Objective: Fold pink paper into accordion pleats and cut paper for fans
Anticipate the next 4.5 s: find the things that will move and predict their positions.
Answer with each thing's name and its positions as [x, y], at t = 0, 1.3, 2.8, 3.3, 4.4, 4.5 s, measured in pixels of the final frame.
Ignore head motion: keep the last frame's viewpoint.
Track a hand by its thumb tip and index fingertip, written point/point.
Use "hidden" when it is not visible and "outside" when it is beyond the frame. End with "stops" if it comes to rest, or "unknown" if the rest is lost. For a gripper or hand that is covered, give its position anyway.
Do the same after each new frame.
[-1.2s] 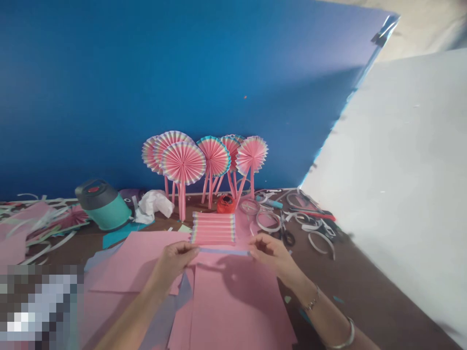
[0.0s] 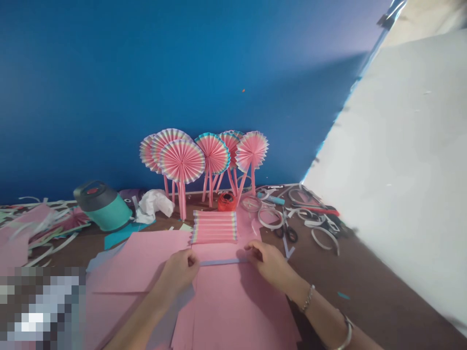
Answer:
long lavender paper strip: [221, 262] [224, 258] [233, 261] [234, 267] stops
short lavender paper strip: [290, 253] [290, 253] [290, 253] [290, 253] [290, 253] [293, 264]
left hand: [192, 264]/[195, 269] [191, 263]/[193, 269] [188, 260]/[191, 262] [229, 287]/[235, 262] [215, 272]/[226, 254] [213, 272]/[227, 254]
right hand: [250, 255]/[244, 253] [252, 254]/[245, 251] [262, 255]/[262, 249] [262, 257]/[256, 248] [302, 252]/[292, 253] [300, 251]/[292, 252]

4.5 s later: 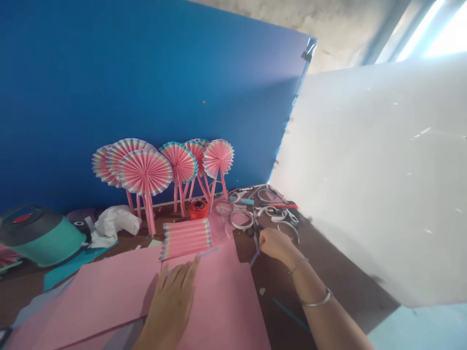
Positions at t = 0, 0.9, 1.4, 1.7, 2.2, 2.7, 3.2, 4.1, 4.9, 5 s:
short lavender paper strip: [255, 260] [237, 240] [236, 251] stops
short lavender paper strip: [256, 244] [256, 244] [256, 244] [250, 239] [239, 229] [232, 273] [230, 270] stops
left hand: [187, 286]/[200, 263] [193, 305]/[206, 301] [209, 305]/[214, 289] [210, 308]/[215, 291] [215, 315]/[222, 295] [220, 314]/[227, 293] [220, 307]/[227, 294] [219, 302]/[227, 297] stops
right hand: [268, 245]/[261, 248] [250, 230]/[252, 232] [256, 233]/[259, 240] [260, 241]/[258, 239] [242, 237]/[244, 235] [246, 269]/[234, 268] [242, 267]/[232, 264] stops

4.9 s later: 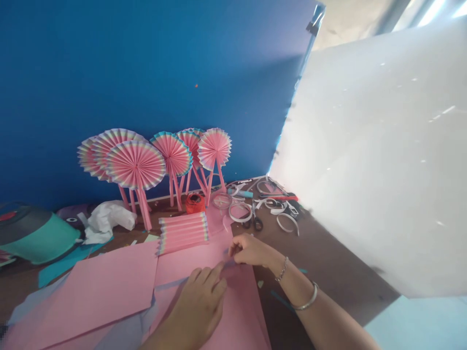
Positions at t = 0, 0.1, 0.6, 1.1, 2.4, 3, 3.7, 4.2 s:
short lavender paper strip: [226, 261] [226, 261] [226, 261] [227, 263] [228, 247] [227, 247] [223, 249] [223, 249]
left hand: [217, 296]/[226, 288] [216, 296]/[225, 288] [217, 296]/[227, 287] [219, 296]/[229, 284] [197, 263]/[202, 263] [197, 264]/[203, 266] [194, 263]/[201, 259] [232, 316]/[231, 296]
right hand: [239, 261]/[230, 259] [238, 261]/[230, 259] [238, 261]/[231, 259] [243, 262]/[232, 259] [234, 246]/[230, 247] [236, 244]/[233, 248] [239, 226]/[241, 237] [240, 217]/[237, 222]

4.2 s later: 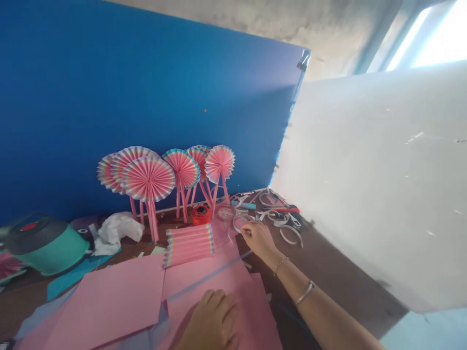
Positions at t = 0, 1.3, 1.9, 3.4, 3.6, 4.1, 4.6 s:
long pale green paper strip: hidden [211, 189] hidden [194, 284] stops
turquoise paper strip: [292, 317] [241, 292] [179, 245] [174, 248] stops
left hand: [240, 332]/[239, 311] [217, 293]/[229, 276] [169, 259]/[174, 260] [166, 297]/[170, 304] [167, 298]/[170, 305] stops
right hand: [244, 229]/[241, 233] [221, 181]/[222, 182] [218, 251]/[216, 254] [214, 269]/[210, 268] stops

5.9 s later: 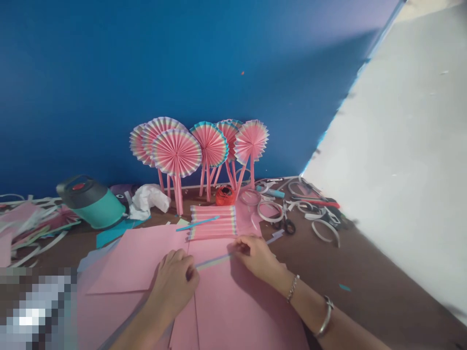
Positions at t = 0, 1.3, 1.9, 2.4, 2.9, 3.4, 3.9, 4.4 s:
long pale green paper strip: [214, 262] [215, 263] [223, 267] stops
left hand: [187, 271]/[189, 278] [191, 289]/[204, 278] [194, 289]/[207, 267] [194, 292]/[206, 270] [183, 280]/[198, 263] [211, 286]/[227, 272] [205, 287]/[227, 277] [209, 291]/[231, 281]
right hand: [235, 249]/[233, 250] [241, 250]/[235, 246] [233, 282]/[225, 264] [253, 273]/[253, 268] [254, 254]/[252, 255] [274, 217]/[272, 224] [272, 207]/[270, 205] [267, 238]/[265, 240]

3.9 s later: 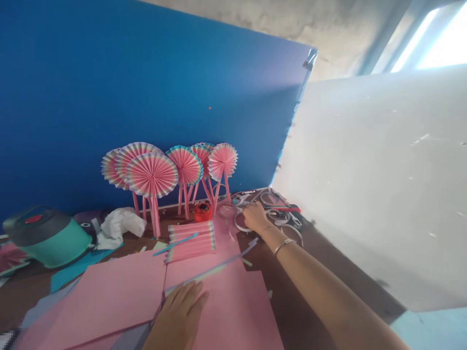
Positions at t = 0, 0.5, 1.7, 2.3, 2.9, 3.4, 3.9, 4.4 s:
short pale green paper strip: hidden [232, 249] [230, 266] stops
left hand: [186, 312]/[208, 295] [189, 315]/[211, 298] [209, 295]/[225, 278] [211, 294]/[227, 275] [210, 294]/[227, 275] [208, 293]/[228, 276] [209, 294]/[228, 279] [210, 295]/[229, 274]
right hand: [246, 217]/[245, 216] [243, 248]/[242, 250] [244, 259]/[242, 265] [244, 260]/[242, 265] [244, 263]/[240, 265] [245, 261]/[245, 268] stops

